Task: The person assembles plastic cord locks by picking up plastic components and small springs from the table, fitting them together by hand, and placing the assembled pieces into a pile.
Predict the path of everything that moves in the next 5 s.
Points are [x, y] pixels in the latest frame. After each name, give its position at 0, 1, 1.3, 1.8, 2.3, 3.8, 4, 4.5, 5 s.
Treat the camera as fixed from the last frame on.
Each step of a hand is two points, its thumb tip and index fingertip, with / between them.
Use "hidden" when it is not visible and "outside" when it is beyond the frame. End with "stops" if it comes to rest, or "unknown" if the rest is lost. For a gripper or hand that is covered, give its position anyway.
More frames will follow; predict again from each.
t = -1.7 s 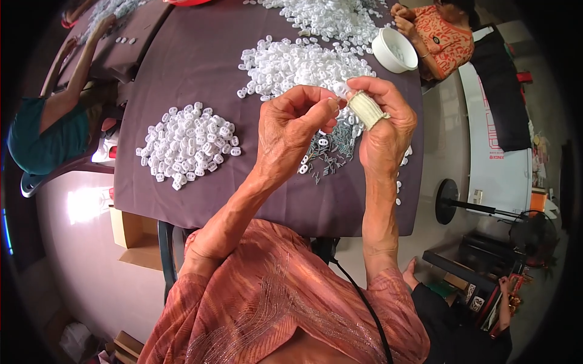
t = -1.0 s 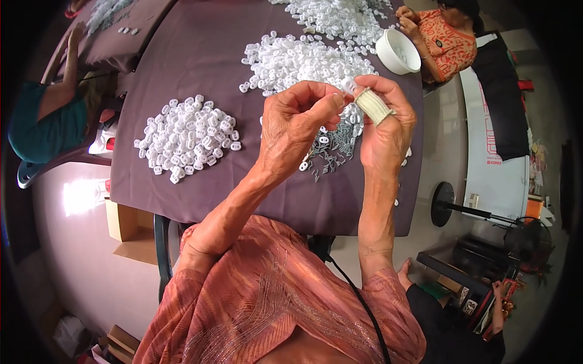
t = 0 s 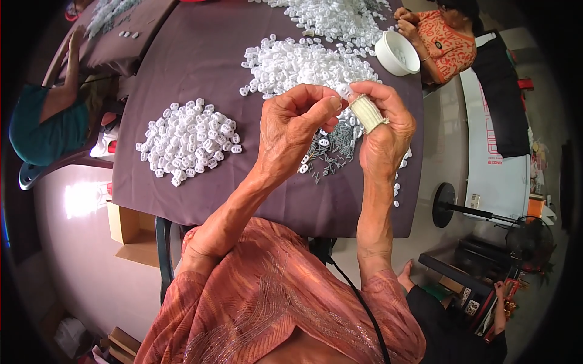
white plastic cord lock housing: [344, 91] [343, 94] [341, 94] [337, 94] [337, 98] [337, 103] [338, 104] [340, 106] [345, 109]
right hand: [360, 104]/[356, 86] [359, 106]/[355, 88] [357, 109]/[353, 89] [353, 111]/[345, 91] [338, 111]/[343, 87] [345, 115]/[345, 102] [343, 114]/[344, 99] [340, 115]/[344, 95] [346, 118]/[351, 99]

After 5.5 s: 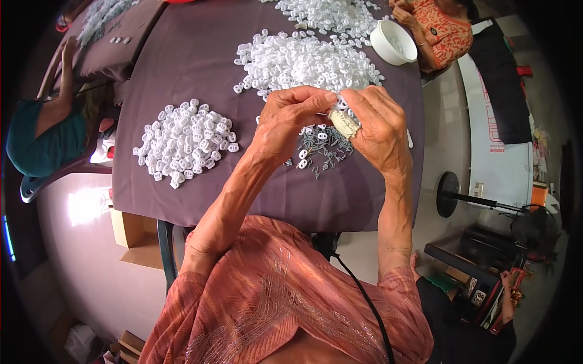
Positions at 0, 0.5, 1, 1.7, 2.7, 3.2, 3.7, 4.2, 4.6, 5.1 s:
white plastic cord lock plunger: hidden hidden hidden hidden hidden hidden [277, 127] [289, 150] [295, 146] [315, 107]
left hand: [332, 96]/[335, 102] [330, 96]/[336, 103] [329, 96]/[337, 103] [328, 93]/[336, 100] [182, 121]/[192, 120] [222, 129]/[227, 133] [278, 133]/[279, 139] [281, 152]/[282, 158] [264, 135]/[259, 133] [308, 105]/[310, 102]
right hand: [342, 112]/[346, 93] [340, 111]/[346, 95] [342, 114]/[346, 96] [355, 109]/[352, 98] [313, 123]/[303, 115] [284, 112]/[286, 118] [293, 136]/[290, 133] [297, 155]/[293, 151] [308, 148]/[299, 143] [334, 107]/[326, 103]

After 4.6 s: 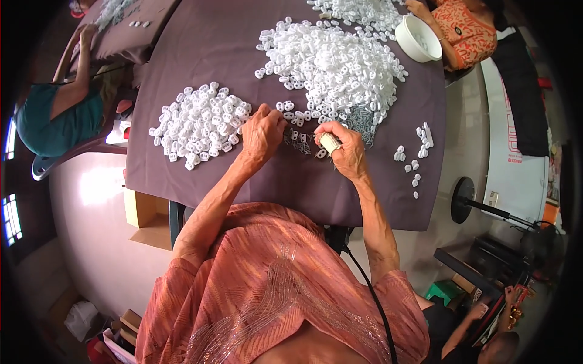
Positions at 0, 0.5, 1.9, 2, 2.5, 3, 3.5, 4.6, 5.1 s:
white plastic cord lock plunger: [316, 136] [339, 96] [372, 103] [372, 103] [367, 103] [367, 100] [363, 99] [324, 62] [291, 52]
small metal spring: hidden hidden [379, 107] [379, 107] [373, 108] [371, 104] [366, 104] hidden hidden
left hand: [284, 122]/[280, 120] [332, 94]/[334, 91] [366, 104]/[370, 91] [366, 103]/[370, 90] [362, 102]/[364, 88] [361, 97]/[362, 85] [358, 97]/[359, 86] [322, 76]/[318, 63] [291, 54]/[296, 49]
right hand: [329, 138]/[320, 132] [358, 98]/[350, 93] [400, 114]/[390, 96] [401, 115]/[390, 96] [391, 115]/[378, 97] [384, 106]/[381, 93] [383, 106]/[373, 92] [344, 76]/[331, 59] [340, 89]/[335, 75]

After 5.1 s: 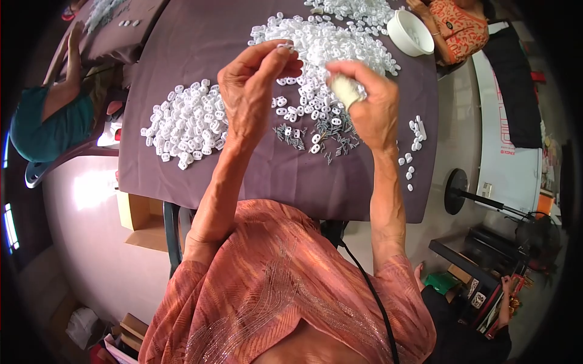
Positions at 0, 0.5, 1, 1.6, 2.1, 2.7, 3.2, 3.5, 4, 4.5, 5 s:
white plastic cord lock plunger: [285, 47] [280, 45] [306, 59] [327, 70] [328, 71] [341, 75] [366, 76] [366, 77] [366, 77] [366, 77] [371, 80]
white plastic cord lock housing: hidden hidden [329, 72] [352, 80] [347, 81] [369, 79] [381, 68] [380, 67] [379, 68] [377, 70] [378, 74]
left hand: [285, 49]/[290, 45] [269, 46]/[275, 40] [299, 58]/[305, 56] [331, 71]/[332, 67] [332, 76]/[332, 69] [342, 78]/[344, 75] [370, 79]/[374, 81] [372, 81]/[375, 83] [369, 79]/[372, 81] [369, 82]/[371, 82] [375, 84]/[373, 82]
right hand: [334, 84]/[328, 70] [279, 102]/[278, 101] [340, 79]/[330, 69] [366, 95]/[359, 72] [354, 92]/[355, 73] [379, 86]/[375, 74] [398, 78]/[393, 60] [398, 80]/[392, 59] [399, 80]/[394, 60] [396, 85]/[389, 61] [394, 86]/[390, 67]

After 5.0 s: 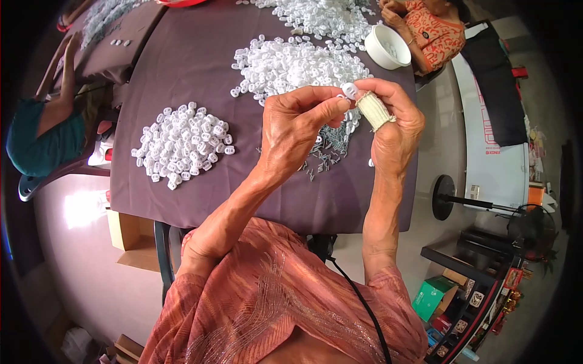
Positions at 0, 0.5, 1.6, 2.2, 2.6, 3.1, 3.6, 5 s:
white plastic cord lock housing: [350, 90] [345, 94] [339, 104] [341, 108] [341, 114] [341, 117] [342, 121] [350, 122]
left hand: [346, 100]/[345, 98] [345, 103]/[342, 99] [332, 93]/[336, 101] [333, 97]/[336, 106] [334, 103]/[337, 111] [334, 109]/[337, 114] [335, 112]/[337, 117] [340, 112]/[346, 120]
right hand: [365, 100]/[361, 82] [370, 111]/[355, 89] [341, 114]/[343, 88] [339, 116]/[343, 93] [340, 123]/[346, 100] [340, 125]/[345, 104] [340, 130]/[347, 106] [343, 130]/[354, 110]

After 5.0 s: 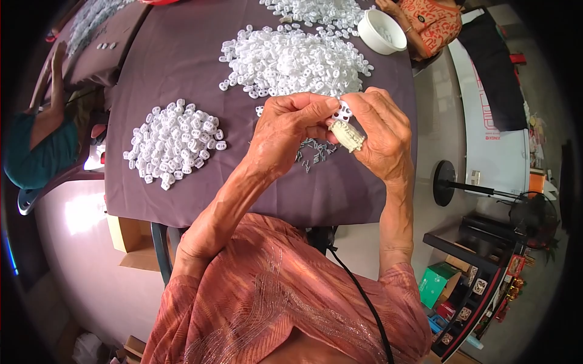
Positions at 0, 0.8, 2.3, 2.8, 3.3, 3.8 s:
white plastic cord lock housing: [343, 111] [342, 111] [337, 106] [340, 106] [338, 98] [331, 98]
left hand: [332, 100]/[339, 108] [330, 104]/[339, 107] [325, 101]/[333, 107] [325, 100]/[332, 105] [328, 104]/[333, 105] [325, 105]/[327, 106]
right hand: [336, 119]/[347, 98] [338, 117]/[345, 96] [337, 112]/[341, 96] [343, 115]/[344, 98] [354, 105]/[346, 98] [346, 109]/[342, 99]

